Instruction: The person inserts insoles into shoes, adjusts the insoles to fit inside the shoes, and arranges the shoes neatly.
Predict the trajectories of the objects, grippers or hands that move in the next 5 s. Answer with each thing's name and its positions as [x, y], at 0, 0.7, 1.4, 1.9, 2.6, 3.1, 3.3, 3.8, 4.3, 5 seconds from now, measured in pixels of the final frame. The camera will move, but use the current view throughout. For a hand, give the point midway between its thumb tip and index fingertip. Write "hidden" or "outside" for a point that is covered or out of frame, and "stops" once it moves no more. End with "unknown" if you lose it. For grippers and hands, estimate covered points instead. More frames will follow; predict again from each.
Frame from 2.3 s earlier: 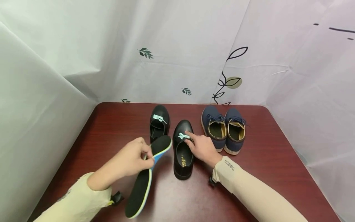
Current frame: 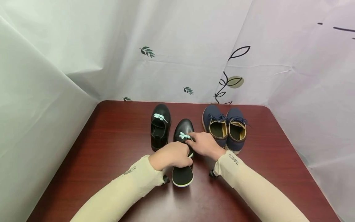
black insole with blue underside: [183, 170] [185, 170] [187, 166] [183, 175] [182, 167] [185, 165] [189, 157] hidden hidden hidden
left hand: [184, 164] [180, 160] [183, 156] [186, 158] [182, 160] [186, 153] [190, 156] [184, 161] [186, 157] [188, 165]

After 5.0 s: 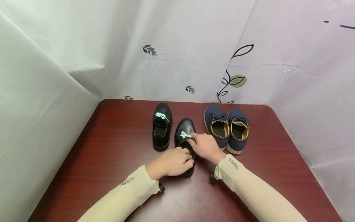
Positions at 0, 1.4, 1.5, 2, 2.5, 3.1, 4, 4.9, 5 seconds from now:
black insole with blue underside: hidden [183, 156] [183, 156] [186, 157] [185, 159] [177, 151] [137, 135] [141, 132] [141, 132]
black leather shoe with mint laces: [185, 142] [184, 147] [184, 147] [185, 146] [185, 144] [175, 132] [135, 120] [141, 123] [143, 124]
left hand: [189, 165] [174, 147] [173, 146] [173, 143] [173, 144] [158, 134] [120, 123] [130, 126] [130, 126]
right hand: [186, 140] [184, 151] [180, 160] [180, 178] [180, 182] [172, 173] [135, 151] [133, 143] [133, 142]

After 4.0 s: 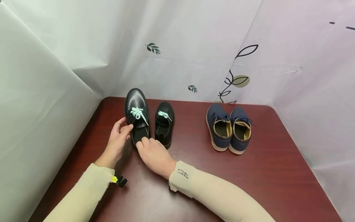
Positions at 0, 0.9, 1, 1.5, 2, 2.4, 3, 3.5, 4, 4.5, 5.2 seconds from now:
black leather shoe with mint laces: [138, 118] [144, 122] [146, 123] [146, 125] [146, 124] [146, 124] [147, 121] [147, 120] [146, 120] [149, 120] [157, 119]
black leather shoe with mint laces: [164, 125] [164, 125] [164, 125] [164, 125] [164, 125] [164, 125] [167, 126] [166, 126] [164, 126] [168, 125] [176, 124]
navy shoe with tan lining: [219, 127] [219, 127] [219, 127] [219, 127] [219, 127] [219, 127] [219, 127] [219, 127] [214, 127] [206, 127] [195, 127]
navy shoe with tan lining: [241, 130] [241, 130] [241, 130] [241, 130] [241, 130] [241, 130] [242, 127] [241, 126] [236, 125] [228, 125] [216, 124]
left hand: [124, 121] [132, 124] [133, 124] [133, 127] [135, 126] [145, 129] [151, 126] [148, 122] [148, 122] [152, 122] [162, 121]
right hand: [139, 150] [136, 142] [136, 141] [140, 144] [180, 138] [226, 122] [230, 123] [230, 124] [224, 120] [214, 121] [202, 120]

